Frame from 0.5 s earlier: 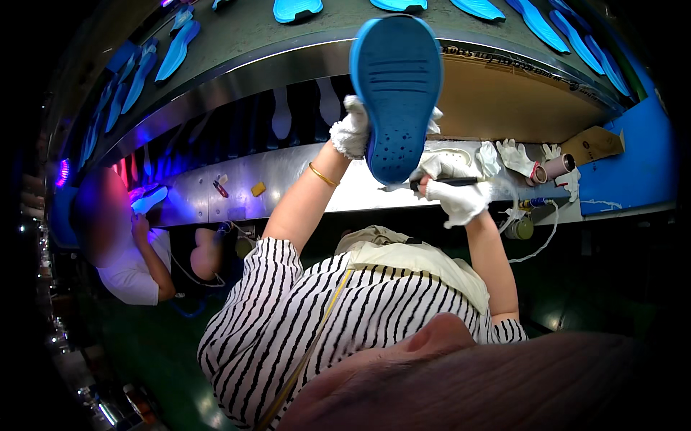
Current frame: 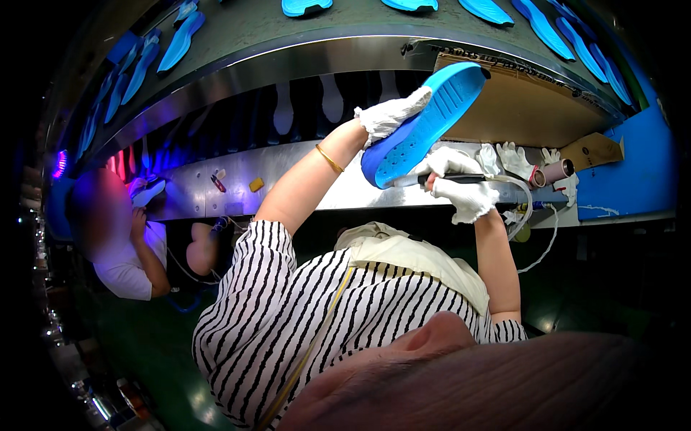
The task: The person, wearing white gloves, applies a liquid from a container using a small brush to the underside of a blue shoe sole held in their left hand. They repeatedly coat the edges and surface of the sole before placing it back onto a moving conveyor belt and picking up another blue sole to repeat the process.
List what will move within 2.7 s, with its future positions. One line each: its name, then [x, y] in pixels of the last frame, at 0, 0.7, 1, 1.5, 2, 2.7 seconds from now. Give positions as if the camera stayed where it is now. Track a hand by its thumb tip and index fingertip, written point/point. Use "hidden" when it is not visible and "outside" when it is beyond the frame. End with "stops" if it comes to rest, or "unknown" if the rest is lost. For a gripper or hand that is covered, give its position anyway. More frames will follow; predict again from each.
blue shoe sole: [425, 125] [396, 91] [390, 149] [420, 158] [402, 136] [431, 109]
black glue brush with hose: [437, 179] [478, 164] [464, 163] [468, 153] [435, 188] [448, 182]
left hand: [428, 90]/[441, 105] [367, 70]/[409, 84] [373, 113]/[412, 127] [390, 122]/[433, 130] [367, 106]/[419, 112] [381, 107]/[446, 112]
right hand: [432, 185]/[431, 179] [465, 169]/[470, 161] [457, 159]/[464, 150] [448, 154]/[455, 142] [424, 189]/[425, 181] [443, 176]/[447, 172]

